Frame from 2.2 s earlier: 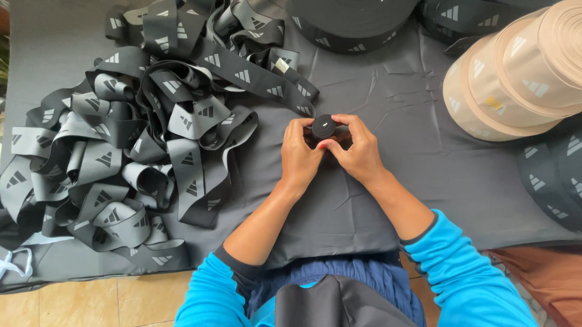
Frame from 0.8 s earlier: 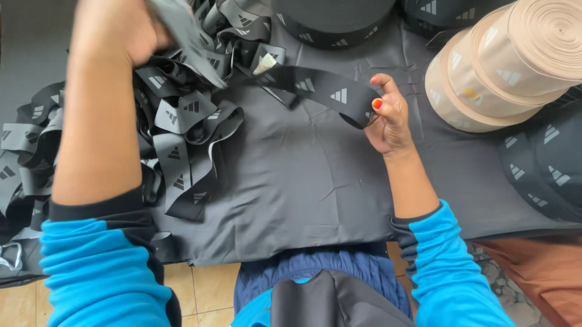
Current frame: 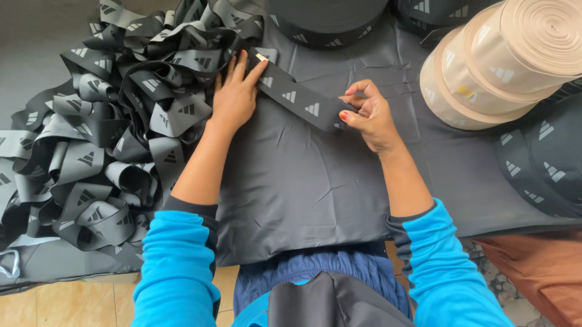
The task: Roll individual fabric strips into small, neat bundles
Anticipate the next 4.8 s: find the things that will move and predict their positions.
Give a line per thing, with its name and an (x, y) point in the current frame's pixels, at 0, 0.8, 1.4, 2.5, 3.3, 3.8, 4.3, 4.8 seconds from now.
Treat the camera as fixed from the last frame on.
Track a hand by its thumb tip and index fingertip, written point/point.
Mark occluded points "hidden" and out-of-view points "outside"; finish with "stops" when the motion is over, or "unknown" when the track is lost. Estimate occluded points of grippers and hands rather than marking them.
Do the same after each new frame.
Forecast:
small roll of black logo-printed fabric strip: (338, 115) (324, 116) (317, 125) (310, 123) (318, 125) stops
left hand: (255, 89)/(264, 61) (313, 142)/(311, 118) (317, 142)/(307, 117) (319, 145)/(303, 122) (311, 137)/(308, 124) (309, 135)/(307, 120) (314, 136)/(306, 117) (317, 141)/(307, 119)
right hand: (342, 112)/(351, 92) (313, 128)/(325, 103) (309, 139)/(311, 115) (298, 146)/(308, 106) (302, 140)/(311, 108) (307, 136)/(316, 100) (307, 138)/(313, 109) (307, 139)/(311, 110)

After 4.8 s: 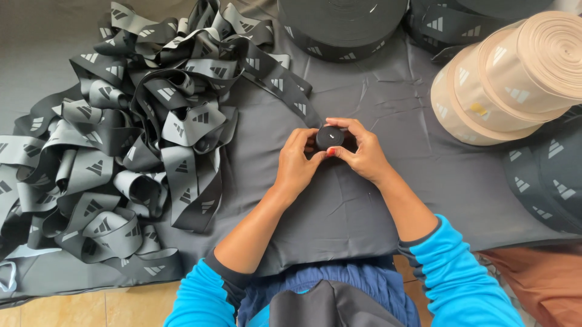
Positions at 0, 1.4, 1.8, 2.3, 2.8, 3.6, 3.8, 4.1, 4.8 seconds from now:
right hand: (321, 152)/(325, 124) (314, 149)/(339, 116) (319, 153)/(334, 116) (312, 159)/(314, 120) (314, 155)/(344, 111) (327, 152)/(334, 116) (328, 153)/(332, 114) (324, 147)/(334, 105) (318, 145)/(335, 117)

